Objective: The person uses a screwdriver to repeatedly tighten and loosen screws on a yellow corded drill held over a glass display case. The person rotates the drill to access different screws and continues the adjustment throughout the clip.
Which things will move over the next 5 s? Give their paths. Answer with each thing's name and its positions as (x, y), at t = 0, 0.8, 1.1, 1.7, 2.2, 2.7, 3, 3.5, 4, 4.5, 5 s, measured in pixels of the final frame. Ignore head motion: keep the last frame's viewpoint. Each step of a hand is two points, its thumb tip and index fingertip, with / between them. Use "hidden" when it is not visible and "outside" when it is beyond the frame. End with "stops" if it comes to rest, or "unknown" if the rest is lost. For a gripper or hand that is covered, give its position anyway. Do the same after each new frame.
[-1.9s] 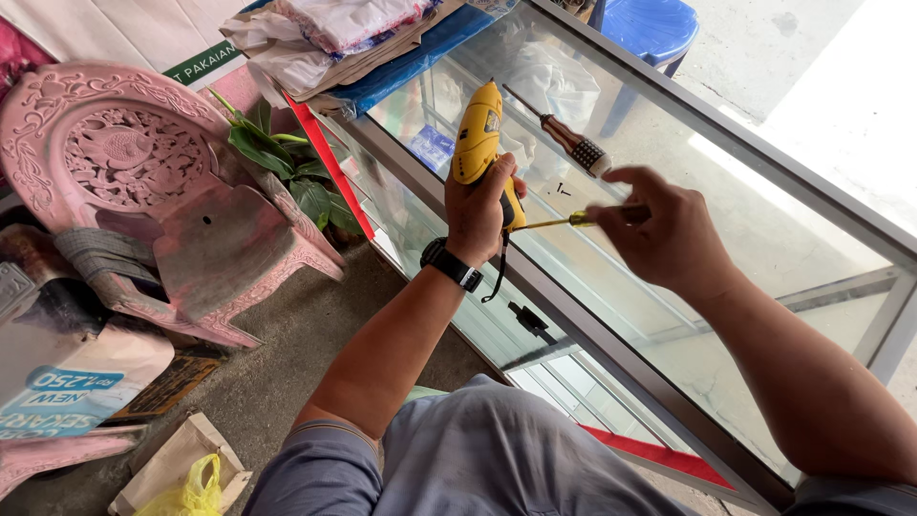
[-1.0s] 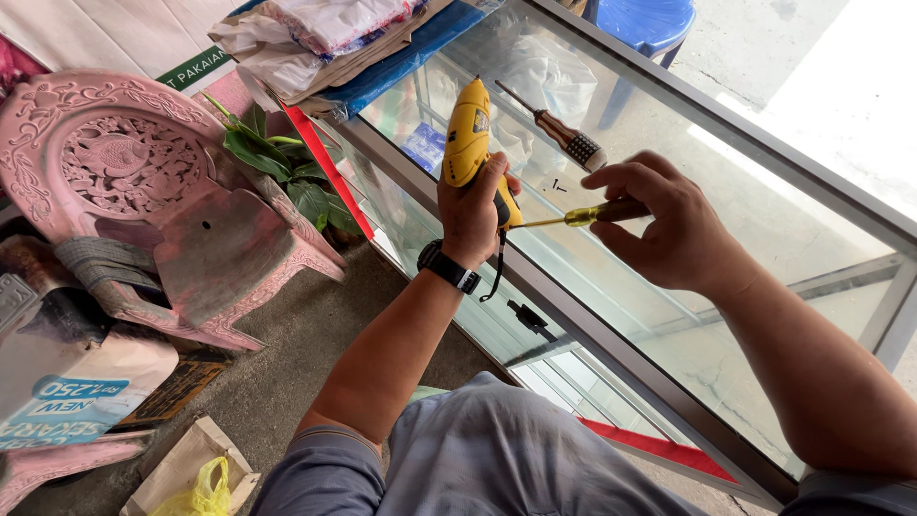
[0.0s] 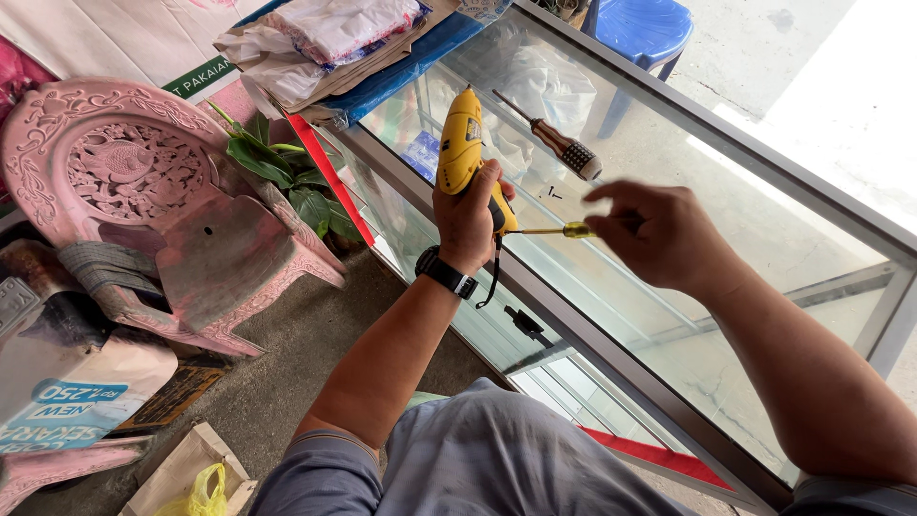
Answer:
yellow-handled screwdriver: (576, 229) (579, 225) (580, 225) (591, 234) (628, 239) stops
left hand: (495, 163)/(489, 166) (492, 161)/(488, 164) (494, 163)/(489, 165) (492, 161)/(488, 164) (491, 164)/(482, 160) (496, 167)/(486, 163) (494, 168)/(488, 165) (495, 170)/(490, 167) (486, 162)/(488, 165) (477, 152)/(481, 158) (424, 157)/(497, 158)
right hand: (594, 222)/(592, 205) (584, 238)/(588, 170) (582, 239)/(577, 206) (587, 246)/(590, 235) (511, 236)/(528, 240) (510, 234)/(521, 234) (508, 232)/(533, 246) (511, 239)/(523, 242) (505, 238)/(514, 241) (510, 225)/(514, 223) (505, 202)/(507, 173)

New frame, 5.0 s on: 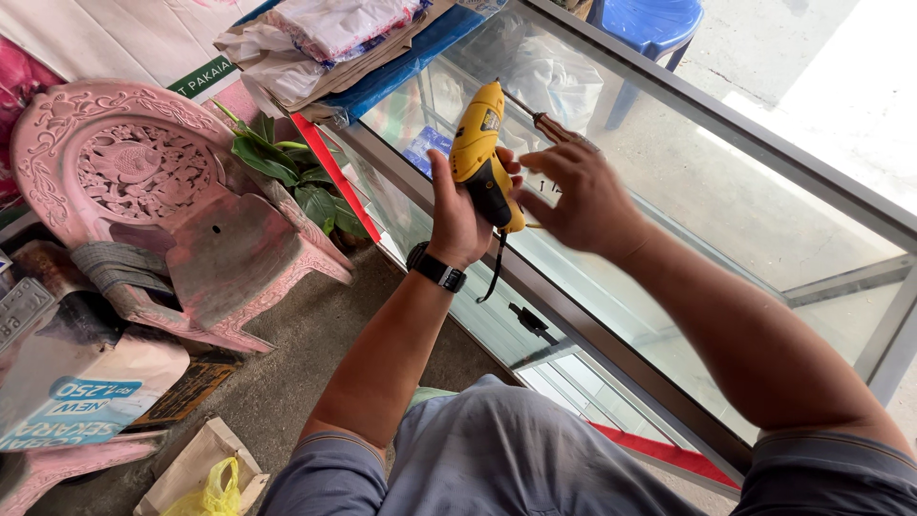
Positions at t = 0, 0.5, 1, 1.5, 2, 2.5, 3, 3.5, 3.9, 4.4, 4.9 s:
yellow and black drill: (481, 159) (494, 151) (498, 165) (543, 179) (503, 203) (452, 202) (457, 188) (461, 171) (436, 171) (332, 160) (323, 169)
yellow-handled screwdriver: (631, 235) (631, 235) (631, 235) (631, 235) (631, 235) (631, 235) (631, 235) (631, 235) (631, 235) (573, 230) (538, 266)
left hand: (427, 152)/(501, 152) (469, 164)/(507, 153) (454, 145)/(505, 131) (532, 186)/(544, 156) (466, 184)/(522, 169) (396, 152)/(463, 164) (406, 161)/(452, 147) (427, 197)/(472, 153) (415, 201)/(440, 144) (288, 175)/(345, 120) (277, 197)/(325, 126)
right hand: (509, 197)/(511, 167) (501, 218)/(510, 165) (513, 224)/(523, 163) (552, 202)/(537, 156) (531, 227)/(534, 155) (494, 266)/(497, 190) (487, 262)/(510, 206) (488, 245)/(495, 211) (495, 256)/(502, 206) (573, 241)/(591, 232) (526, 283)/(536, 266)

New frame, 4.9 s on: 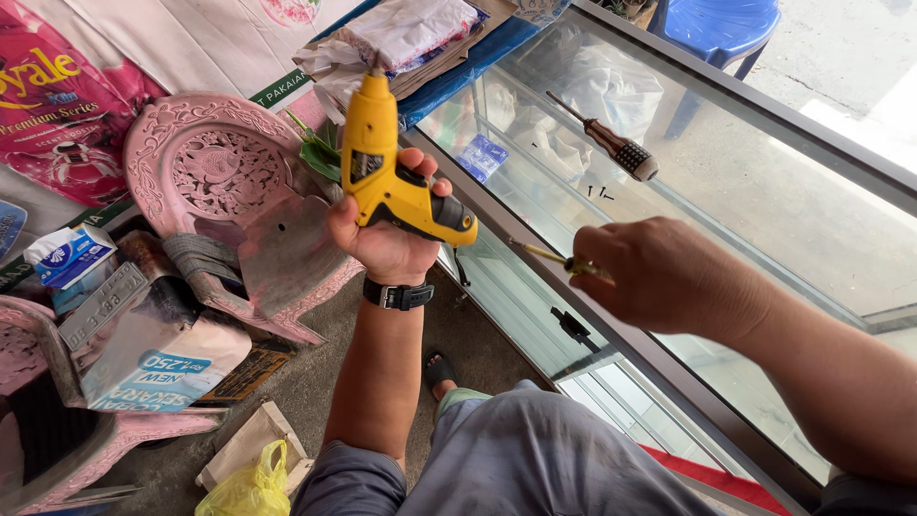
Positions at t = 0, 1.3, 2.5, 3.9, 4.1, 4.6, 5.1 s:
yellow and black drill: (384, 175) (446, 181) (448, 184) (473, 189) (476, 195) (482, 190) (484, 185)
yellow-handled screwdriver: (576, 265) (598, 215) (636, 175) (583, 235) (568, 246) (572, 249) (581, 248)
left hand: (344, 199)/(387, 136) (396, 189)/(450, 148) (401, 181)/(457, 160) (427, 198)/(478, 164) (431, 200)/(479, 159) (451, 209)/(471, 148) (459, 206)/(471, 151)
right hand: (569, 285)/(580, 269) (575, 234)/(581, 217) (645, 209)/(648, 203) (564, 261)/(561, 245) (548, 274)/(551, 258) (550, 278)/(559, 261) (542, 272)/(546, 250)

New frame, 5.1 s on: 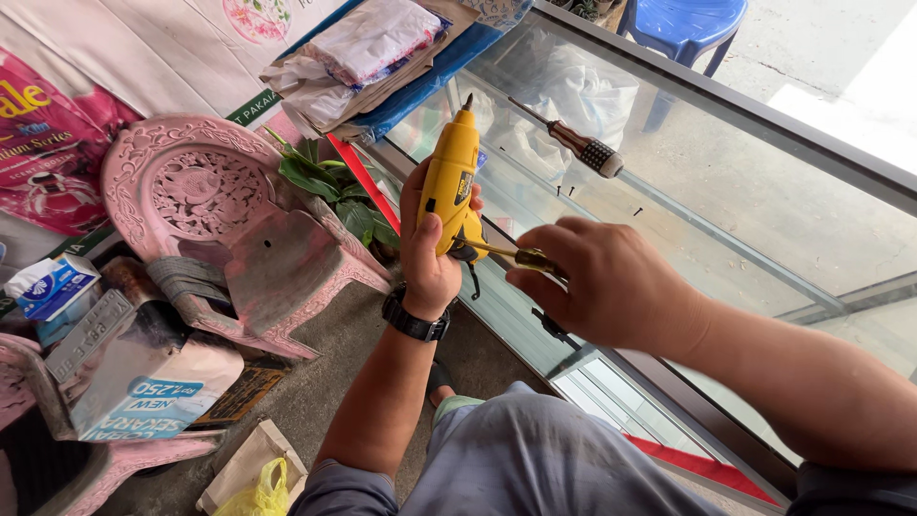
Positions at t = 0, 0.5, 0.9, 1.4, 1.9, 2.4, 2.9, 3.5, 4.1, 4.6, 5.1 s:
yellow and black drill: (454, 192) (451, 197) (452, 205) (433, 200) (434, 202) (395, 196) (304, 186) (312, 185) (328, 189) (342, 184) (350, 186)
yellow-handled screwdriver: (529, 258) (511, 258) (498, 274) (487, 268) (490, 271) (468, 282) (412, 272) (416, 288) (419, 277) (427, 250) (432, 261)
left hand: (429, 215)/(439, 159) (417, 214)/(440, 163) (407, 218)/(446, 167) (389, 220)/(429, 168) (390, 221)/(428, 170) (348, 230)/(390, 166) (250, 228)/(315, 156) (259, 224)/(320, 157) (280, 228)/(320, 158) (300, 219)/(322, 146) (312, 221)/(324, 147)
right hand: (515, 276)/(520, 253) (534, 279)/(505, 242) (498, 342)/(517, 279) (501, 324)/(500, 273) (513, 315)/(505, 289) (500, 327)/(501, 315) (439, 306)/(456, 276) (464, 321)/(462, 306) (452, 318)/(457, 288) (473, 262)/(453, 248) (462, 314)/(456, 249)

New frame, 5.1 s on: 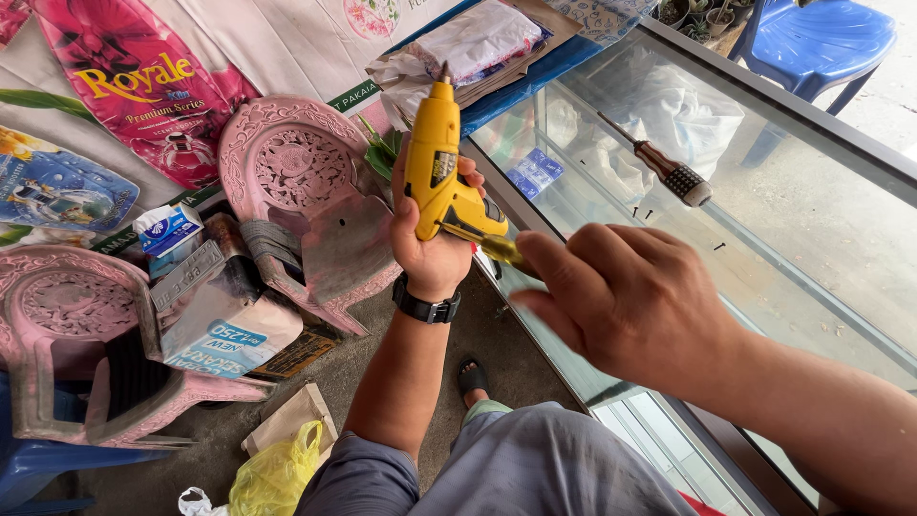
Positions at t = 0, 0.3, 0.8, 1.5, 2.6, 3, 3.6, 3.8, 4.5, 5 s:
yellow and black drill: (440, 175) (442, 176) (442, 178) (454, 184) (457, 186) (478, 188) (486, 188) stops
yellow-handled screwdriver: (503, 251) (494, 239) (508, 243) (508, 248) (492, 261) (525, 275) (530, 239) (517, 232) (522, 240) (514, 242)
left hand: (402, 200)/(424, 138) (405, 202)/(423, 138) (410, 205)/(426, 141) (419, 207)/(439, 147) (414, 204)/(451, 151) (433, 206)/(470, 150) (444, 199)/(487, 164) stops
right hand: (521, 305)/(527, 243) (538, 263)/(516, 239) (531, 269)/(520, 218) (526, 279)/(512, 242) (509, 292)/(486, 239) (507, 293)/(490, 253) (538, 254)/(565, 221) (551, 248)/(541, 221) (528, 274)/(523, 226) (541, 277)/(517, 253)

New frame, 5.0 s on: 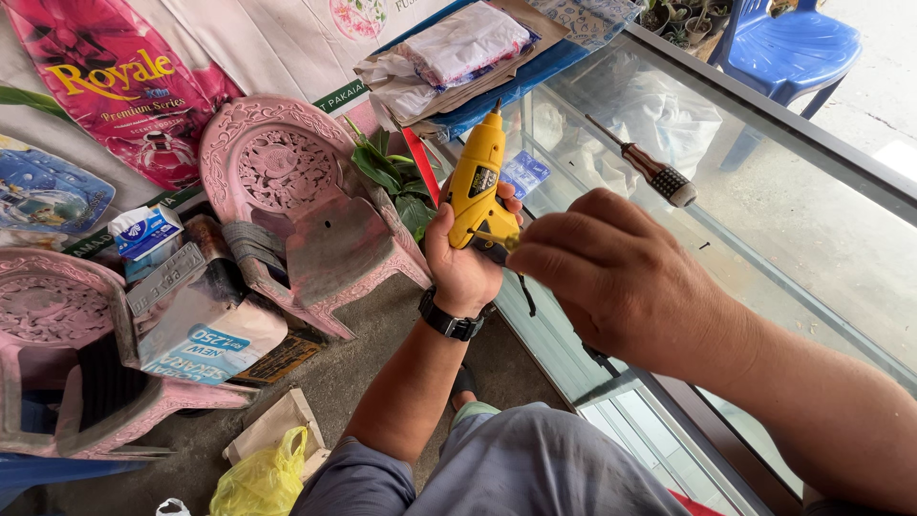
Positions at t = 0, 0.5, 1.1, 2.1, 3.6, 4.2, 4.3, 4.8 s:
yellow and black drill: (480, 191) (479, 198) (482, 198) (485, 181) (543, 186) (554, 216) (557, 221) (560, 222)
yellow-handled screwdriver: (514, 244) (548, 231) (549, 228) (625, 219) (628, 266) (617, 259) (621, 263) (615, 245)
left hand: (440, 202)/(480, 166) (430, 203)/(489, 177) (435, 206)/(491, 180) (437, 176)/(492, 154) (507, 178)/(549, 179) (528, 202)/(558, 189) stops
right hand: (541, 279)/(519, 255) (565, 252)/(568, 243) (561, 249)/(564, 236) (626, 229)/(662, 236) (620, 275)/(604, 255) (608, 265)/(593, 243) (610, 266)/(598, 245) (616, 270)/(608, 239)

